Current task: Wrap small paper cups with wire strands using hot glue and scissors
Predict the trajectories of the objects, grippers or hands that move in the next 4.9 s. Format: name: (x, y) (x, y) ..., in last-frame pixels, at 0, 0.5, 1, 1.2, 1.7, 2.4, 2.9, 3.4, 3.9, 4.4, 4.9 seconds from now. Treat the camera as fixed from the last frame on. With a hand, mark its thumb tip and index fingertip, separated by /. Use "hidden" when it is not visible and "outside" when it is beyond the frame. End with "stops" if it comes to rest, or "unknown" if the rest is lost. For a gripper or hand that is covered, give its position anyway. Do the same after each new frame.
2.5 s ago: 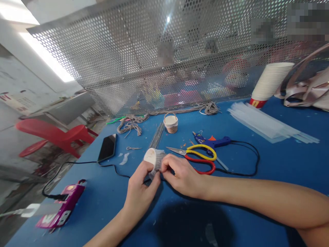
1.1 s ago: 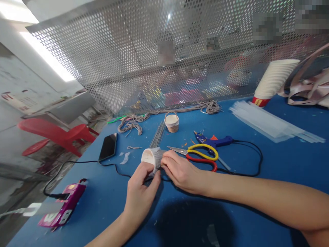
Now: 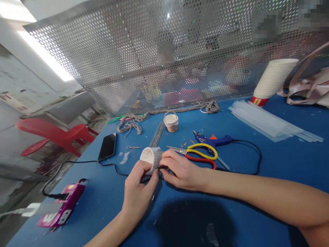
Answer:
small paper cup wrapped in gray cord and ribbon: (152, 158) (152, 156) (151, 156) (152, 158) (155, 155) (156, 154) (160, 159) (159, 157) (160, 156) stops
blue hot glue gun: (210, 141) (210, 141) (210, 141) (210, 141) (210, 141) (210, 141) (210, 141) (210, 141) (210, 141) (208, 139) (215, 125)
left hand: (155, 169)/(155, 175) (150, 164)/(150, 169) (144, 161)/(145, 168) (141, 157)/(144, 168) (151, 168)/(157, 159) (158, 159)/(158, 159) (159, 164)/(160, 163) (160, 160)/(158, 162) (156, 156)/(154, 159) (154, 154)/(154, 154) (155, 154)/(155, 156)
right hand: (164, 171)/(161, 172) (167, 169)/(160, 170) (166, 177)/(166, 178) (169, 177)/(176, 180) (158, 163)/(161, 167) (162, 161)/(163, 164) (163, 159)/(166, 162) (168, 159)/(168, 161) (191, 139)/(190, 144) (220, 141)/(207, 135) (224, 126)/(215, 119)

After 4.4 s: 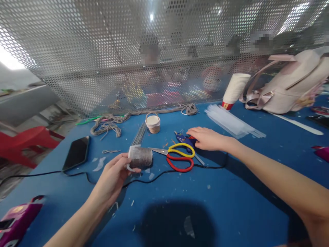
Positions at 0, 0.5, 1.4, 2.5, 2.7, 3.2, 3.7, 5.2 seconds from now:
blue hot glue gun: (187, 140) (193, 127) (165, 174) (166, 176) (167, 174) (165, 177) (168, 174) (163, 159)
left hand: (134, 158)/(134, 158) (135, 158)/(135, 160) (136, 164)/(137, 165) (136, 165)/(138, 166) (136, 164)/(137, 166) (137, 164)/(138, 166) (136, 165)/(138, 166) (148, 171)/(145, 170)
right hand: (197, 142)/(187, 136) (200, 127)/(193, 122) (165, 180)/(169, 180) (169, 182)/(168, 180) (170, 182)/(168, 178) (170, 183)/(168, 180) (171, 181)/(170, 179) (156, 171)/(160, 165)

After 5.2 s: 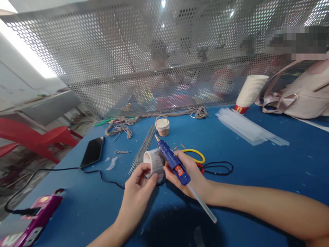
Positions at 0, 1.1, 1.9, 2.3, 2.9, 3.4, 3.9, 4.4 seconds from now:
small paper cup wrapped in gray cord and ribbon: (155, 163) (156, 166) (149, 162) (143, 156) (143, 160) (147, 160) (149, 163) (155, 167)
blue hot glue gun: (173, 162) (172, 161) (201, 135) stops
scissors with red and yellow handles: (192, 158) (192, 158) (192, 158) (192, 158) (182, 163) (192, 154) (199, 178) (189, 168)
left hand: (158, 174)/(155, 172) (155, 175)/(156, 175) (145, 155)/(146, 158) (141, 151)/(144, 156) (138, 163)/(140, 162) (137, 162)/(144, 159) (146, 154)/(149, 149) (152, 158)/(156, 155)
right hand: (166, 174)/(170, 168) (163, 170)/(172, 165) (205, 141)/(198, 136) (209, 137)/(197, 134) (194, 165)/(188, 165) (191, 164)/(183, 142) (195, 180)/(190, 175) (196, 170)/(190, 176)

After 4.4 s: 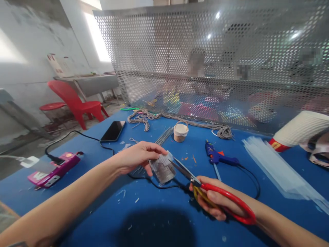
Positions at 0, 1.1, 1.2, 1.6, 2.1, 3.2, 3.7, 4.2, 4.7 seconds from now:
small paper cup wrapped in gray cord and ribbon: (163, 168) (168, 173) (168, 174) (169, 172) (170, 171) (169, 176) (169, 179) stops
left hand: (163, 157)/(167, 157) (167, 160)/(172, 161) (167, 161)/(171, 161) (167, 162)/(171, 163) (167, 162)/(171, 163) (169, 168)/(174, 171) (165, 172)/(176, 176) (166, 174)/(178, 178) (169, 175)/(180, 180)
right hand: (207, 192)/(195, 194) (210, 197)/(198, 193) (210, 198)/(199, 194) (209, 201)/(196, 195) (207, 201)/(198, 197) (208, 201)/(196, 198) (212, 208)/(201, 202) (208, 201)/(204, 197) (211, 203)/(205, 198)

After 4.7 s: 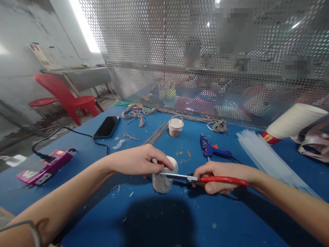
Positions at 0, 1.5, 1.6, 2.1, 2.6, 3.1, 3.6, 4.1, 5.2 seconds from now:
small paper cup wrapped in gray cord and ribbon: (164, 175) (164, 176) (165, 176) (161, 165) (159, 149) (171, 144) (173, 146) (176, 149) (177, 149)
scissors with red and yellow handles: (200, 180) (200, 179) (200, 180) (211, 194) (216, 186) (190, 151) (192, 155) (194, 159) (193, 159)
left hand: (162, 170)/(173, 175) (166, 172)/(177, 177) (165, 171)/(176, 176) (160, 154)/(168, 154) (156, 139)/(154, 141) (165, 137)/(161, 140) (166, 157)/(169, 137) (163, 154)/(170, 155) (165, 145)/(168, 146)
right hand: (202, 195)/(197, 190) (206, 203)/(199, 190) (206, 203)/(200, 190) (215, 208)/(200, 189) (219, 193)/(202, 175) (177, 153)/(184, 141) (181, 149)/(186, 145) (185, 154)/(186, 150) (187, 151)/(190, 153)

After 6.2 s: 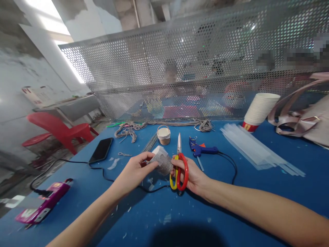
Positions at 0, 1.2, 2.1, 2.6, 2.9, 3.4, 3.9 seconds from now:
small paper cup wrapped in gray cord and ribbon: (162, 161) (154, 159) (159, 161) (163, 166) (165, 171) (168, 170) (166, 166)
left hand: (158, 163)/(161, 161) (147, 154)/(147, 164) (148, 168)/(151, 168) (149, 171)/(158, 167) (159, 172)/(160, 177) (160, 179)/(165, 171) (160, 181)/(167, 165)
right hand: (169, 159)/(174, 159) (171, 173)/(176, 160) (171, 169)/(176, 158) (172, 163)/(176, 164) (172, 164)/(177, 166) (173, 163)/(179, 165) (172, 160)/(179, 161)

